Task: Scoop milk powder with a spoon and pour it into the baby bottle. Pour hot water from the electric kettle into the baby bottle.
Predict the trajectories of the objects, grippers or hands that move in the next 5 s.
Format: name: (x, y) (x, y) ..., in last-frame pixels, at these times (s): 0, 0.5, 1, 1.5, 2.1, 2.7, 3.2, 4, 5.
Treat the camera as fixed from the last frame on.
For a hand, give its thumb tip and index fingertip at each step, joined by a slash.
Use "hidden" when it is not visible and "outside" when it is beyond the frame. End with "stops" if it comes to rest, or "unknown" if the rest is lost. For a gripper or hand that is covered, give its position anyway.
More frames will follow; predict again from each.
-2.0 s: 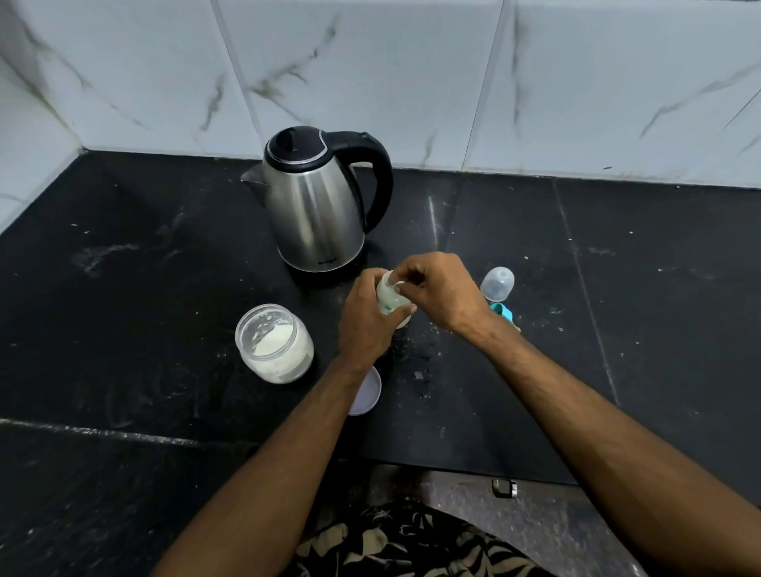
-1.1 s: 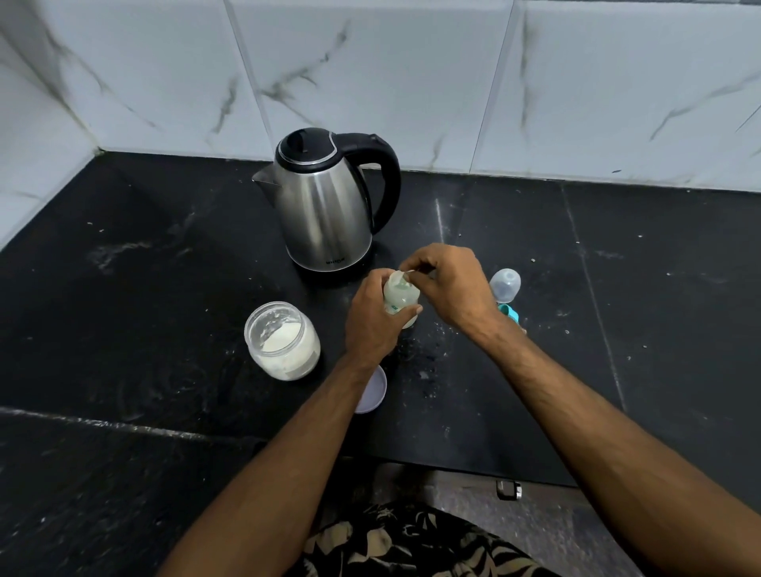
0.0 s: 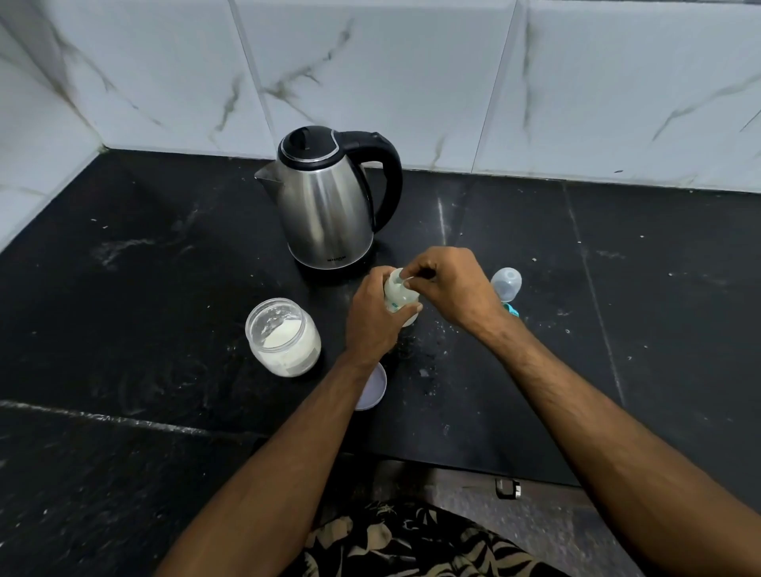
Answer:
pale green measuring scoop: (400, 281) (407, 278) (411, 267) (310, 299) (279, 331) (283, 336) stops
steel electric kettle: (326, 202) (326, 202) (326, 202) (326, 202) (326, 202) (326, 202) (326, 202) (331, 205) (455, 189)
left hand: (422, 306)/(397, 275) (423, 305)/(396, 276) (416, 323)/(376, 276) (383, 358)/(356, 320) (357, 360)/(349, 353) (388, 332)/(360, 292) (408, 310)/(374, 264) (416, 310)/(385, 260) (416, 307)/(406, 276)
right hand: (409, 279)/(403, 271) (426, 258)/(423, 256) (446, 255)/(447, 249) (341, 279)/(342, 274) (281, 315)/(278, 310) (359, 243)/(359, 249) (394, 166)/(401, 164) (358, 143)/(382, 173) (526, 79)/(548, 145)

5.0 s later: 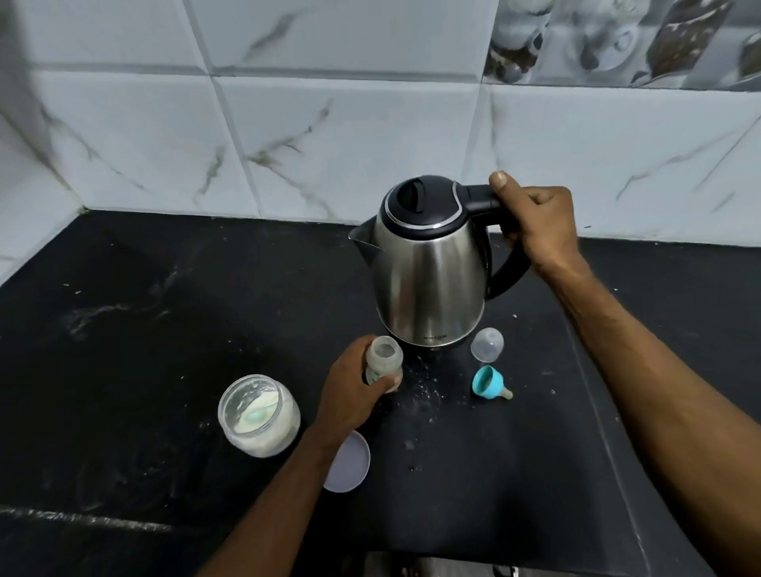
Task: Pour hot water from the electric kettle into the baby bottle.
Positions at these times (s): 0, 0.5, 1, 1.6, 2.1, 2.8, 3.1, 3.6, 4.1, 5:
steel electric kettle: (430, 264) (476, 305) (488, 323) (489, 332) (492, 334) (485, 329) (484, 330) (485, 329) (489, 323) (491, 323)
right hand: (491, 170)/(517, 225) (527, 213)/(572, 262) (494, 241)/(571, 262) (478, 245)/(563, 263) (461, 255)/(557, 259) (441, 258)/(523, 265) (438, 261)/(521, 267) (439, 260)/(528, 262) (442, 251)/(535, 257) (444, 252)/(537, 257)

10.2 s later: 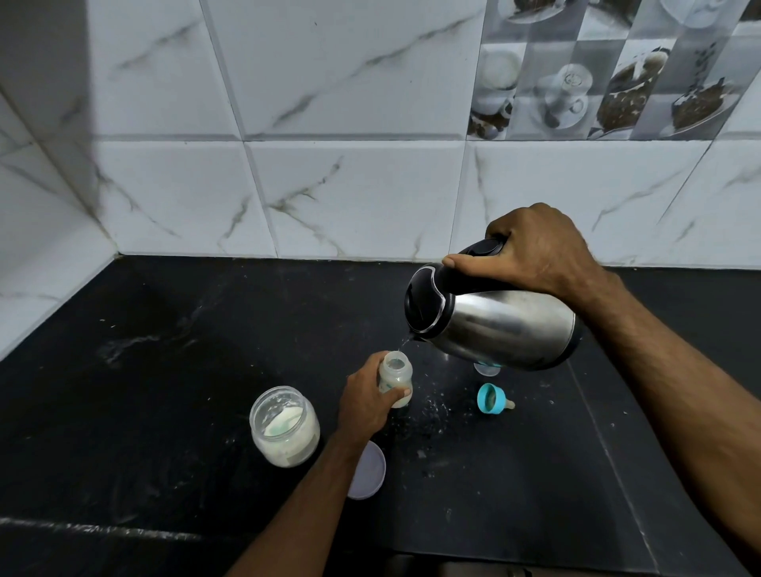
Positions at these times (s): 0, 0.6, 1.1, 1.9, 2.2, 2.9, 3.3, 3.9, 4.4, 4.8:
steel electric kettle: (491, 318) (493, 318) (489, 318) (489, 323) (488, 325) (455, 302) (403, 286) (337, 307) stops
right hand: (445, 261)/(518, 263) (447, 262)/(522, 262) (445, 261)/(521, 259) (444, 265)/(516, 268) (444, 268)/(514, 271) (469, 219)/(526, 248) (433, 213)/(472, 255) (367, 241)/(394, 281) (371, 243)/(394, 283) (376, 246)/(395, 284)

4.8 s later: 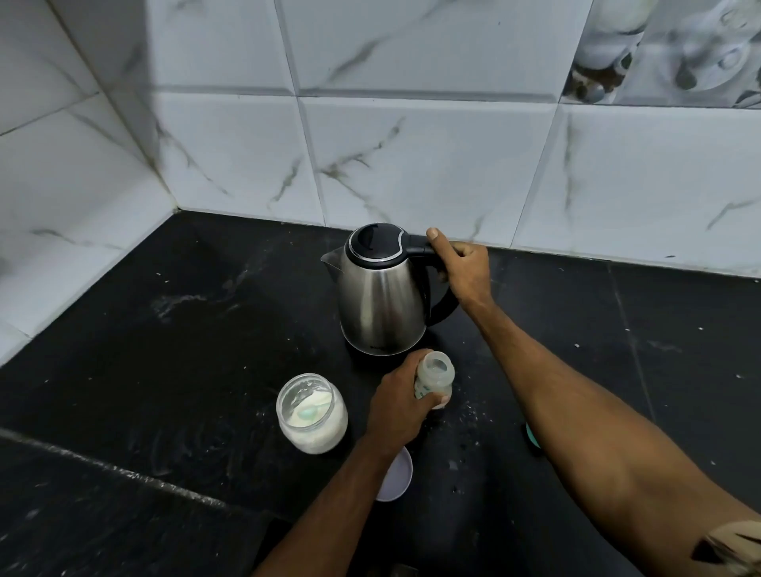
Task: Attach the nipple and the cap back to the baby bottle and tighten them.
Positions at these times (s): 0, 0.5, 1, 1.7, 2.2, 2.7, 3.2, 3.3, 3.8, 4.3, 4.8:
nipple with turquoise ring: (531, 437) (531, 437) (551, 437) (504, 387) (437, 363) stops
right hand: (429, 230)/(446, 275) (503, 288)/(501, 297) (536, 442)/(529, 400) (493, 399)/(499, 359) (438, 373)/(428, 338) (431, 381)/(428, 347) (432, 379)/(445, 350) (429, 379)/(447, 342) (439, 382)/(436, 333) (434, 383)/(433, 349) (427, 380)/(441, 354)

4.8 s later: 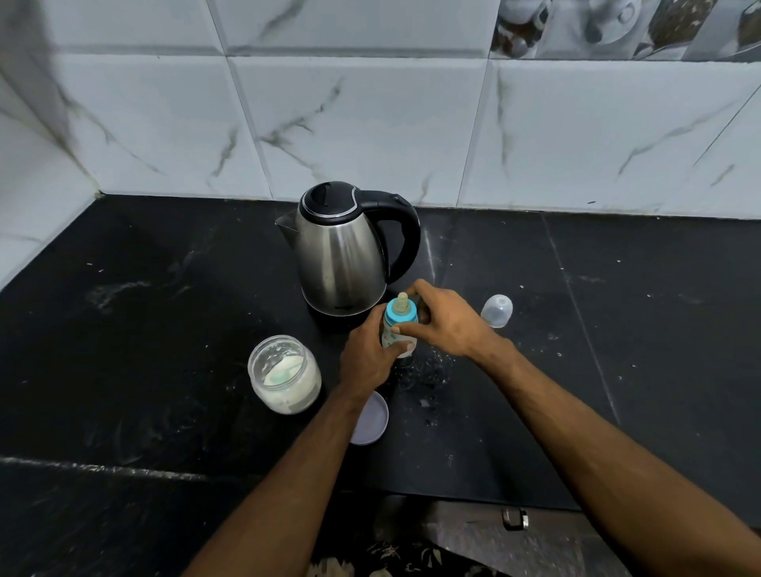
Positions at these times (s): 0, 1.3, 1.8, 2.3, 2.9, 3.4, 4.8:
clear dome bottle cap: (497, 312) (497, 312) (497, 312) (497, 312) (497, 312) (494, 309) (396, 302)
right hand: (393, 327)/(404, 302) (387, 325)/(404, 306) (388, 326)/(399, 307) (387, 324)/(398, 303) (420, 315)/(425, 288) (487, 316)/(489, 292) (383, 332)/(395, 285)

